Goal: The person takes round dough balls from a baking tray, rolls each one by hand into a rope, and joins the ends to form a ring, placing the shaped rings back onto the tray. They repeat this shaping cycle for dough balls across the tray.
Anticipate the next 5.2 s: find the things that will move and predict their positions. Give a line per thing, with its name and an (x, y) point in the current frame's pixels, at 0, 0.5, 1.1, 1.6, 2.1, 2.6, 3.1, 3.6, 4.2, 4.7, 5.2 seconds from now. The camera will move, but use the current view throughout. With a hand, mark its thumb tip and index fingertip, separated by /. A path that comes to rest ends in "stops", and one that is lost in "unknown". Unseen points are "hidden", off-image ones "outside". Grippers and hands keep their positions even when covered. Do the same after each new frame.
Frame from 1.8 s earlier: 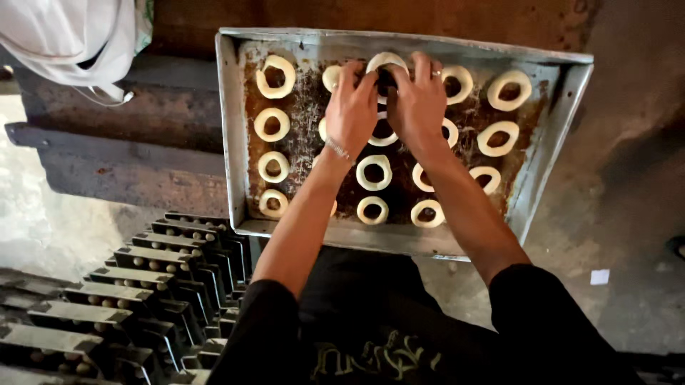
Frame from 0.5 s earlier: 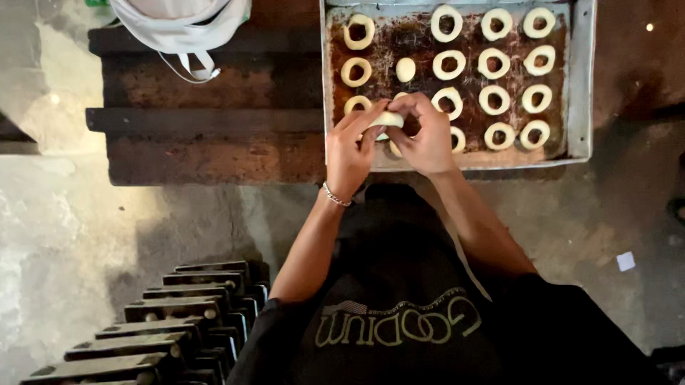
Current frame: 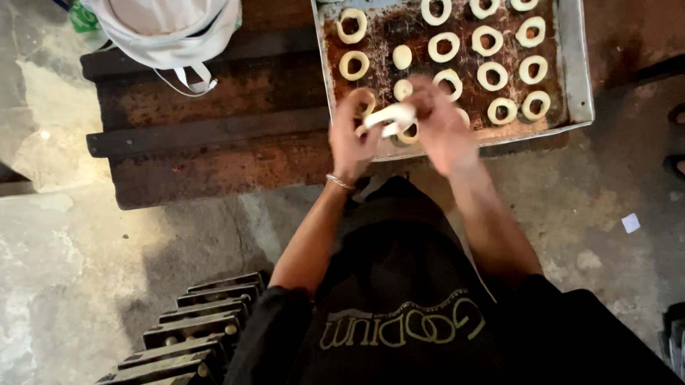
dough piece: (390, 119) (416, 76) (413, 18) (387, 7) stops
dough piece: (402, 57) (402, 57) (402, 57) (402, 57) (393, 73) (382, 108) (388, 103) (406, 61) (389, 54) stops
dough piece: (404, 90) (404, 90) (404, 90) (404, 90) (404, 90) (404, 90) (404, 90) (404, 90) (404, 90) (395, 105) (384, 125)
left hand: (371, 120)/(362, 91) (383, 86)/(384, 48) (390, 52)/(393, 6) (379, 28)/(378, 0) (394, 80)/(388, 56) (383, 119)/(374, 90) (360, 102)/(362, 72) (381, 78)/(377, 37) (383, 84)/(381, 70) (396, 105)/(394, 86) (368, 112)/(355, 98)
right hand: (413, 141)/(401, 97) (446, 75)/(448, 72) (449, 1)/outside (400, 22)/(388, 3) (395, 81)/(397, 66) (385, 115)/(379, 86) (448, 86)/(426, 66) (442, 43)/(443, 30) (398, 81)/(399, 73) (398, 109)/(399, 89) (405, 139)/(401, 114)

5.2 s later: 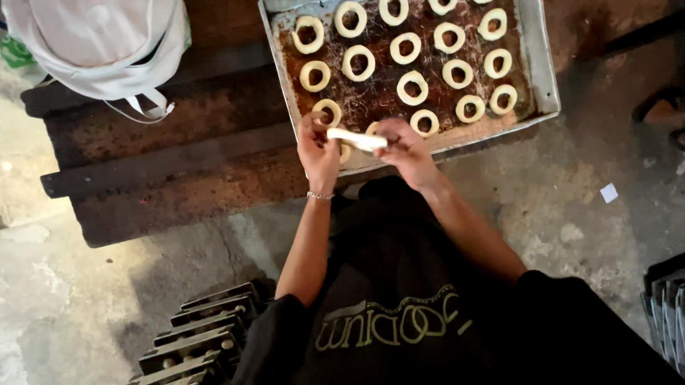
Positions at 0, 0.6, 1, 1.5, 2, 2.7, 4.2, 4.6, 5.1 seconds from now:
dough piece: (358, 139) (366, 122) (368, 113) (362, 113) (364, 98) hidden hidden hidden hidden
metal baking tray: hidden hidden hidden hidden outside outside (298, 156) (387, 100) (418, 73)
dough piece: hidden hidden hidden hidden hidden hidden (167, 187) (283, 72) (294, 68)
dough piece: hidden hidden hidden hidden hidden hidden (206, 212) (312, 103) (324, 89)
dough piece: hidden hidden hidden hidden hidden hidden (227, 245) (322, 139) (333, 122)
dough piece: hidden hidden hidden hidden hidden hidden (246, 287) (329, 182) (338, 163)
dough piece: hidden hidden hidden hidden hidden hidden (292, 244) (378, 157) (386, 141)
dough piece: hidden hidden hidden hidden hidden hidden (268, 209) (369, 117) (376, 103)
dough piece: hidden hidden hidden hidden hidden hidden (246, 170) (358, 77) (369, 64)
left hand: (339, 127)/(325, 115) (333, 117)/(325, 87) (358, 110)/(349, 94) (360, 129)/(353, 119) (259, 329)/(247, 327) outside (195, 291)/(183, 298) (280, 174)/(268, 173) (287, 145)/(261, 133)
right hand: (378, 155)/(371, 129) (419, 105)/(400, 84) (387, 107)/(383, 100) (384, 109)/(375, 98) (382, 115)/(378, 102) outside (466, 108)/(470, 95) (560, 79)/(575, 73) (366, 76)/(348, 57)

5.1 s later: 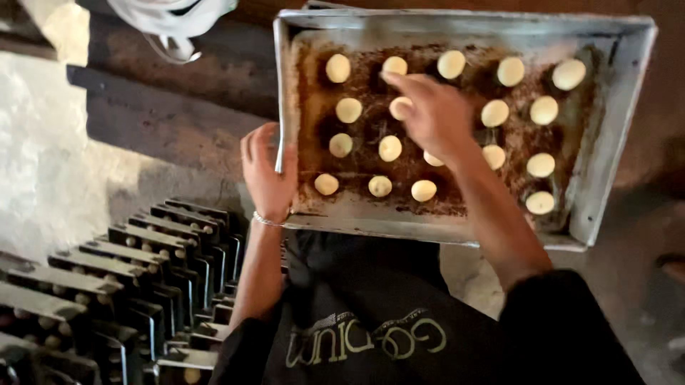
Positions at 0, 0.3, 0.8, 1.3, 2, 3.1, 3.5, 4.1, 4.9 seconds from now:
dough piece: (338, 68) (343, 61) (319, 158) (329, 211) (345, 188) (349, 69) (354, 58) (335, 59) (335, 59)
dough piece: (348, 110) (348, 110) (348, 110) (348, 110) (348, 110) (348, 110) (348, 110) (351, 116) (390, 172)
left hand: (291, 141)/(272, 121) (300, 171)/(291, 155) (311, 170)/(307, 144) (334, 205)/(336, 191) (331, 162)/(309, 144) (335, 84)/(338, 31) (350, 69)/(349, 57) (345, 96)/(350, 78) (387, 168)/(387, 148)
right hand: (402, 110)/(395, 84) (342, 56)/(343, 41) (333, 157)/(332, 139) (345, 205)/(351, 182) (402, 191)/(377, 165) (423, 76)/(420, 49) (378, 66)/(371, 54) (361, 115)/(371, 99) (397, 167)/(403, 133)

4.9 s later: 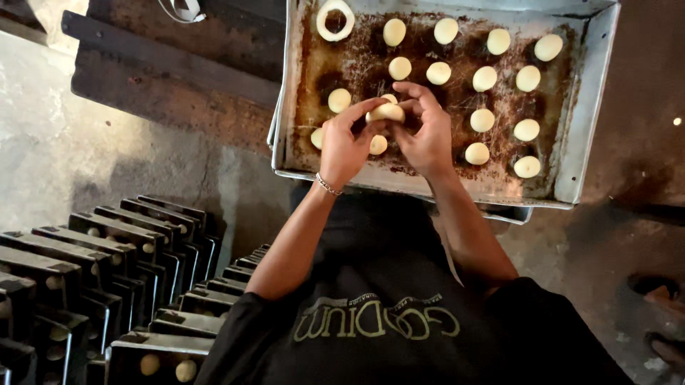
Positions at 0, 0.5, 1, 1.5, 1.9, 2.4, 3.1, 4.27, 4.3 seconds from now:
dough piece: (385, 113) (368, 123) (346, 117) (331, 106) (356, 79) (344, 68) (327, 66) stops
dough piece: (339, 101) (339, 101) (339, 101) (339, 101) (339, 101) (339, 101) (333, 114) (354, 122) (346, 124)
left hand: (380, 121)/(382, 99) (368, 134)/(361, 106) (332, 110)/(328, 85) (315, 103)/(318, 65) (319, 97)/(326, 52) (337, 87)/(336, 74) (333, 121)/(330, 98) (315, 131)/(323, 97) (316, 130)/(322, 95)
right hand: (389, 125)/(398, 87) (374, 125)/(374, 94) (431, 161)/(380, 105) (383, 106)/(362, 92) (425, 72)/(409, 63) (360, 84)/(349, 60) (339, 124)/(341, 108) (420, 115)/(405, 77) (416, 114)/(401, 76)

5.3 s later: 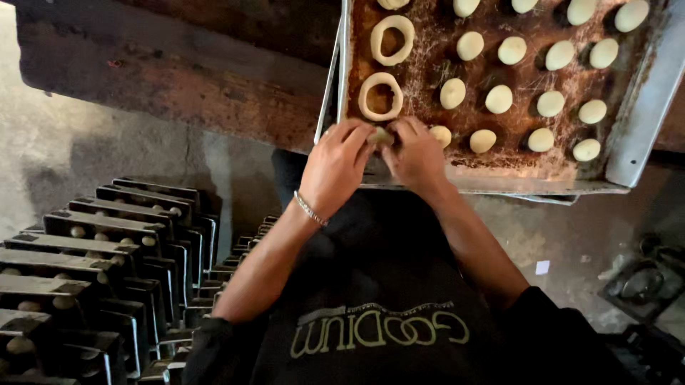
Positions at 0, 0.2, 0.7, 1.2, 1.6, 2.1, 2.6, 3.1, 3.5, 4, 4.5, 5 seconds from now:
dough piece: (380, 136) (380, 152) (428, 158) (432, 166) (405, 163) (385, 149) (379, 151) (372, 147) stops
dough piece: (439, 137) (439, 137) (439, 137) (439, 137) (439, 137) (437, 140) (435, 144) (439, 150) (491, 161) (493, 163) (489, 153) (432, 143)
left hand: (370, 147)/(372, 132) (377, 152)/(378, 124) (429, 170)/(437, 151) (401, 147)/(390, 133) (365, 152)/(364, 129) (368, 163)/(360, 126) (375, 170)/(375, 149) (432, 157)/(441, 131) (479, 178)/(489, 146) (429, 138)/(445, 106) (417, 150)/(441, 120) (410, 157)/(421, 137)
right hand: (384, 145)/(393, 128) (379, 158)/(387, 136) (421, 150)/(440, 118) (515, 197)/(486, 149) (462, 165)/(434, 139) (415, 153)/(422, 139) (422, 152)/(425, 135) (433, 158)/(439, 140) (469, 148)/(489, 117) (555, 176)/(532, 131) (541, 163)/(555, 126) (441, 152)/(438, 136)

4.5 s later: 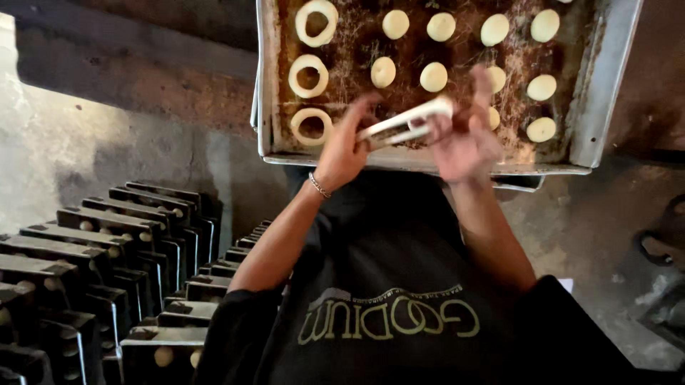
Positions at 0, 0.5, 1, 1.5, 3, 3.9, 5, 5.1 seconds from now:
dough piece: (407, 123) (375, 125) (376, 126) (376, 126) (376, 126) (376, 126) hidden hidden
dough piece: (383, 72) (383, 72) (380, 87) (420, 74) (377, 83) (375, 54) hidden hidden
dough piece: (395, 25) (395, 25) (395, 25) (395, 25) (395, 25) (395, 29) (356, 64) (332, 56)
left hand: (356, 130)/(368, 96) (362, 143)/(371, 122) (367, 107)/(369, 79) (410, 104)/(416, 76) (354, 94)/(362, 46) (381, 85)/(382, 57) (339, 21)/outside (337, 11)/outside
right hand: (466, 133)/(472, 91) (393, 138)/(388, 121) (384, 101)/(394, 85) (414, 88)/(430, 60) (436, 85)/(430, 54) (397, 46)/(411, 35) (357, 22)/outside (351, 2)/outside

